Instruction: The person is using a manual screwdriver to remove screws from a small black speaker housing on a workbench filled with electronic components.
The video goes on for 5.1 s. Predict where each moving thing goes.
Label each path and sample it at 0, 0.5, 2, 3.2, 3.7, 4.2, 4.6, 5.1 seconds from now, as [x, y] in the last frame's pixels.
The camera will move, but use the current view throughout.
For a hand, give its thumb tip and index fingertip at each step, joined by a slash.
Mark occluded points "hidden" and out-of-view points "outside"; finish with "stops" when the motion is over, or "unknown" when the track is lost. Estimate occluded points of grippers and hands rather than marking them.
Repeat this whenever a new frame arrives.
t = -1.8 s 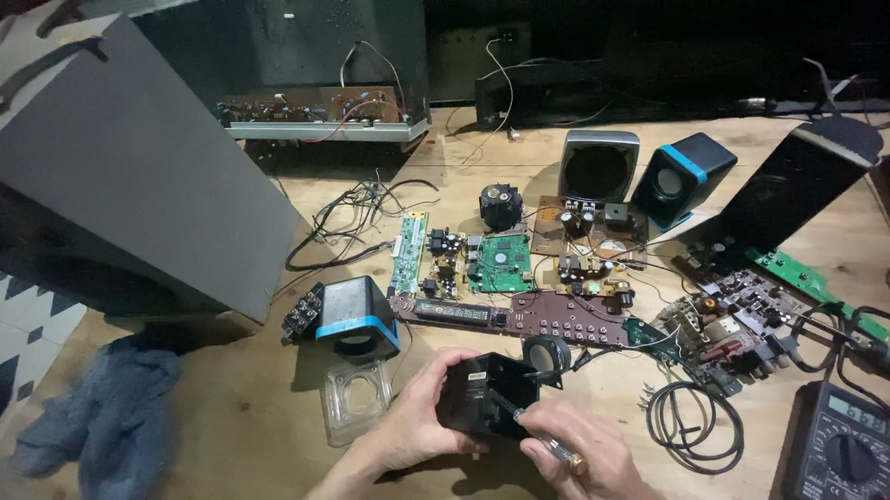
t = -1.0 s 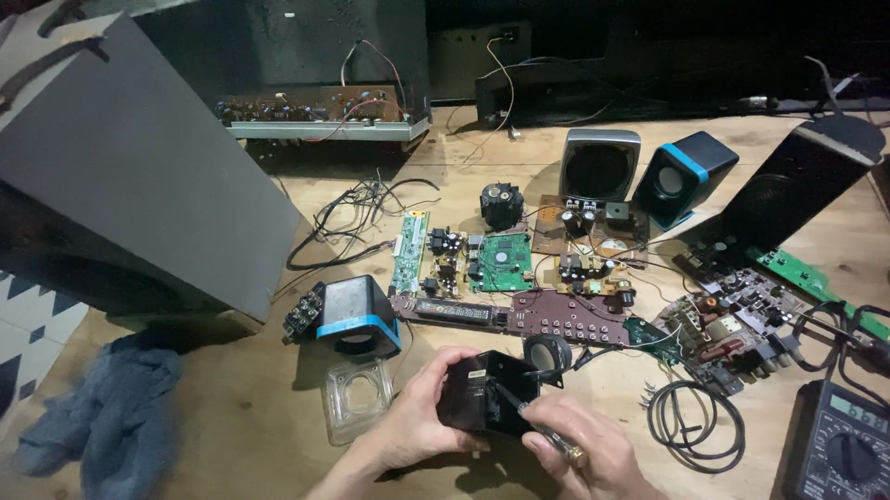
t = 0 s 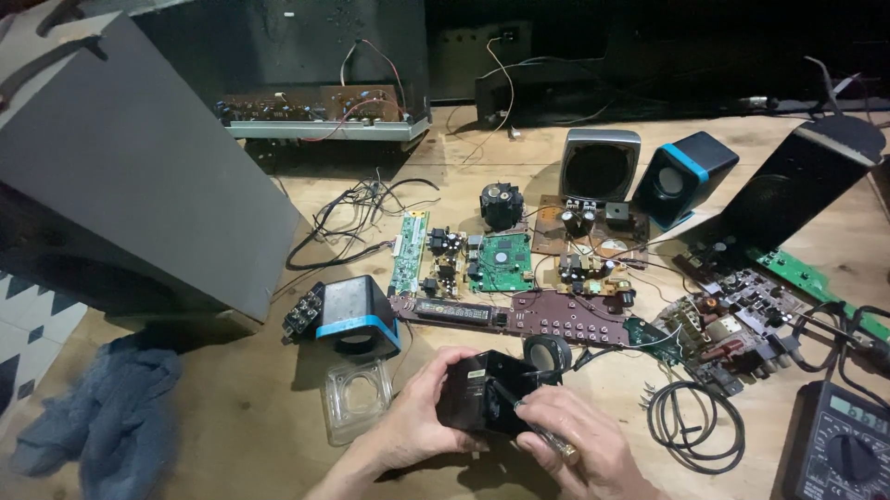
brass-handled screwdriver: [538, 426] [544, 432] [553, 422] [553, 415] [547, 422] [565, 391] [540, 371] [542, 374]
right hand: [522, 441]/[520, 412] [531, 445]/[522, 423] [537, 430]/[532, 417] [536, 423]/[534, 409] [531, 432]/[533, 411] [550, 399]/[542, 383] [512, 373]/[512, 368] [515, 377]/[515, 371]

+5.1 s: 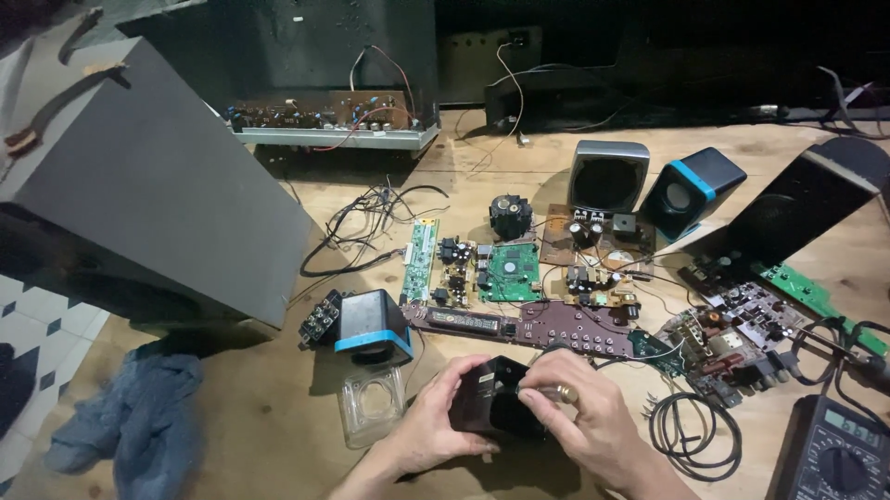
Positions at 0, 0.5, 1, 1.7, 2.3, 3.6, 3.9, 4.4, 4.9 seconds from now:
small black speaker housing: [492, 399] [499, 399] [497, 398] [500, 398] [499, 395] [508, 411] [504, 413] [516, 412] [504, 428]
brass-handled screwdriver: [549, 392] [561, 382] [552, 427] [551, 432] [551, 429] [610, 370] [597, 364] [606, 352] [551, 361]
small round speaker driver: [555, 363] [555, 363] [555, 363] [555, 363] [555, 363] [577, 383] [573, 381] [578, 358] [535, 368]
left hand: [498, 445]/[492, 361] [501, 444]/[492, 359] [501, 444]/[492, 360] [500, 443]/[490, 357] [502, 440]/[491, 358] [503, 459]/[497, 369] [502, 457]/[492, 372] [520, 463]/[502, 376] [527, 438]/[506, 338]
right hand: [524, 394]/[524, 388] [547, 382]/[542, 379] [531, 432]/[533, 416] [534, 445]/[539, 422] [534, 443]/[539, 419] [589, 371]/[607, 361] [579, 374]/[584, 361] [586, 360]/[592, 345] [537, 367]/[552, 359]

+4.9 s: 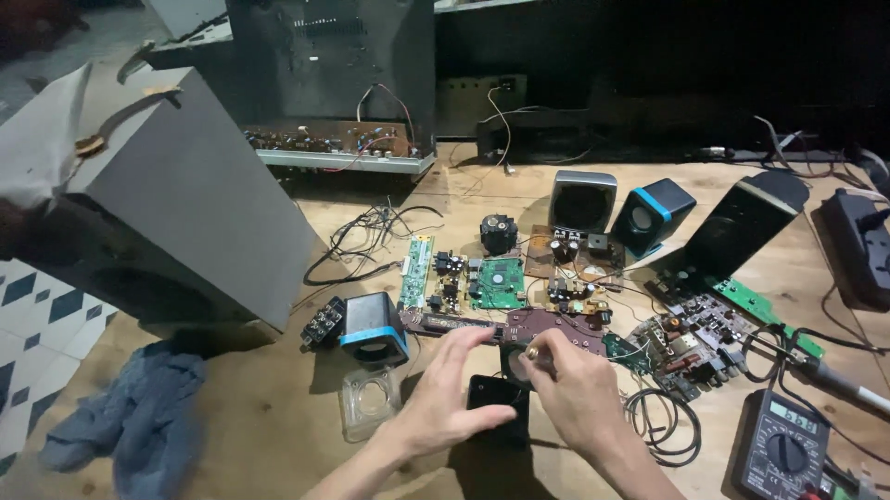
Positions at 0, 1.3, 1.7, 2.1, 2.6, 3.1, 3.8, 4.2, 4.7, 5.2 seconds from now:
small black speaker housing: [498, 408] [498, 408] [498, 408] [498, 408] [498, 408] [490, 412] [518, 379] stops
brass-handled screwdriver: [534, 356] hidden hidden [551, 338] [529, 362] [539, 362] [544, 343] [554, 334] [575, 325] [554, 341]
small round speaker driver: [520, 364] [495, 346] [495, 346] [489, 347] [503, 359] [512, 363] [520, 337] [515, 343] [518, 345] [514, 328]
left hand: [513, 411]/[495, 330] [502, 372]/[492, 325] [503, 370]/[492, 326] [490, 372]/[491, 325] [494, 381]/[506, 325] [492, 455]/[493, 367] [501, 341]/[515, 327] [500, 326]/[515, 341] [500, 324]/[519, 330] [497, 306]/[513, 319]

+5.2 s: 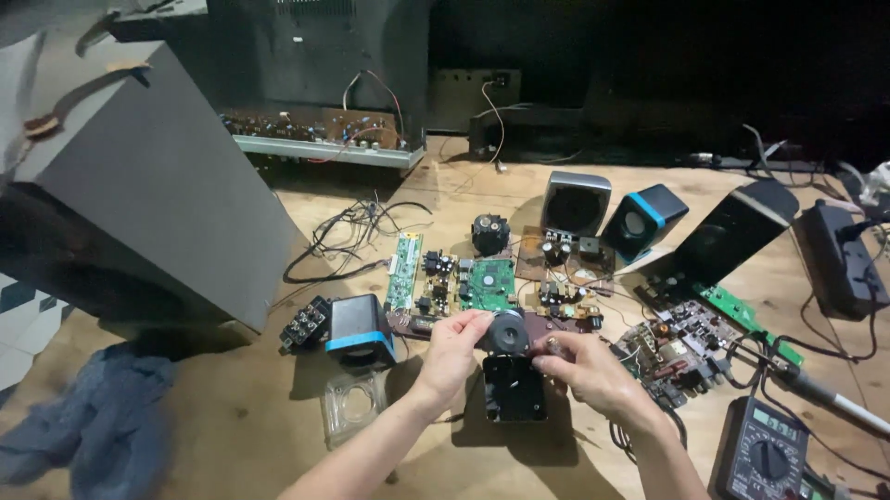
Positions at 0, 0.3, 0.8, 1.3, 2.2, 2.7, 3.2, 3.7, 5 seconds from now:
small black speaker housing: [515, 389] [515, 389] [515, 389] [515, 389] [527, 402] stops
brass-handled screwdriver: [548, 349] [548, 349] [535, 349] [535, 349] [622, 339] [561, 376] [562, 381] [556, 384] [554, 391]
left hand: [491, 312]/[507, 326] [494, 313]/[510, 324] [495, 329]/[504, 334] [483, 339]/[489, 343] [514, 442]/[510, 360] [518, 442]/[510, 357] [518, 450]/[509, 359] [517, 452]/[510, 362] [522, 459]/[510, 367]
right hand: [540, 364]/[532, 366] [536, 362]/[534, 352] [530, 355]/[535, 364] [529, 353]/[533, 365] [632, 323]/[615, 326] [542, 378]/[543, 379] [547, 388]/[549, 387] [537, 393]/[543, 395] [534, 401]/[541, 402]

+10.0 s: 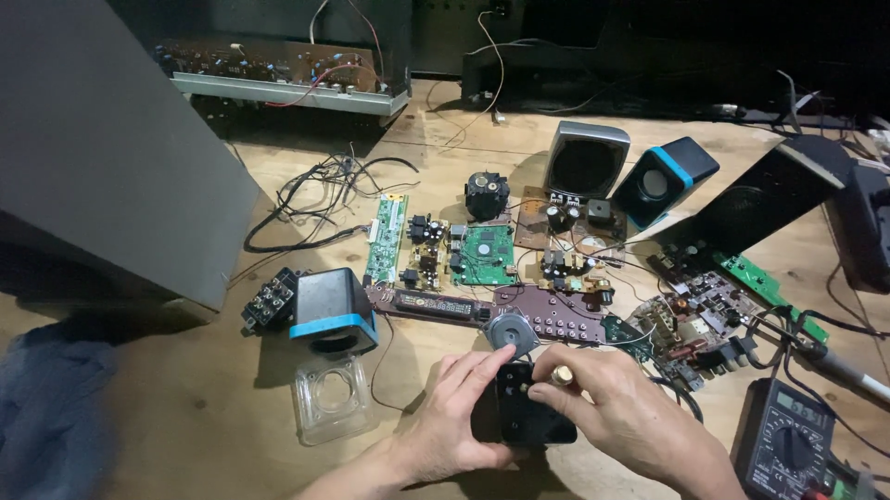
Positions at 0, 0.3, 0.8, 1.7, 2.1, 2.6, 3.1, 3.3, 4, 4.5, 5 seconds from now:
brass-handled screwdriver: [553, 379] [554, 379] [551, 386] [549, 388] [546, 387] [550, 384] [553, 386] [590, 390] [579, 413] [581, 420] [586, 412]
right hand: [530, 391]/[538, 387] [531, 393]/[540, 389] [529, 403]/[541, 396] [527, 402]/[537, 393] [523, 403]/[533, 394] [528, 401]/[538, 392] [529, 401]/[538, 393] [561, 391]/[563, 392] [565, 406]/[566, 412] [566, 415]/[562, 416] [578, 407]/[573, 408]

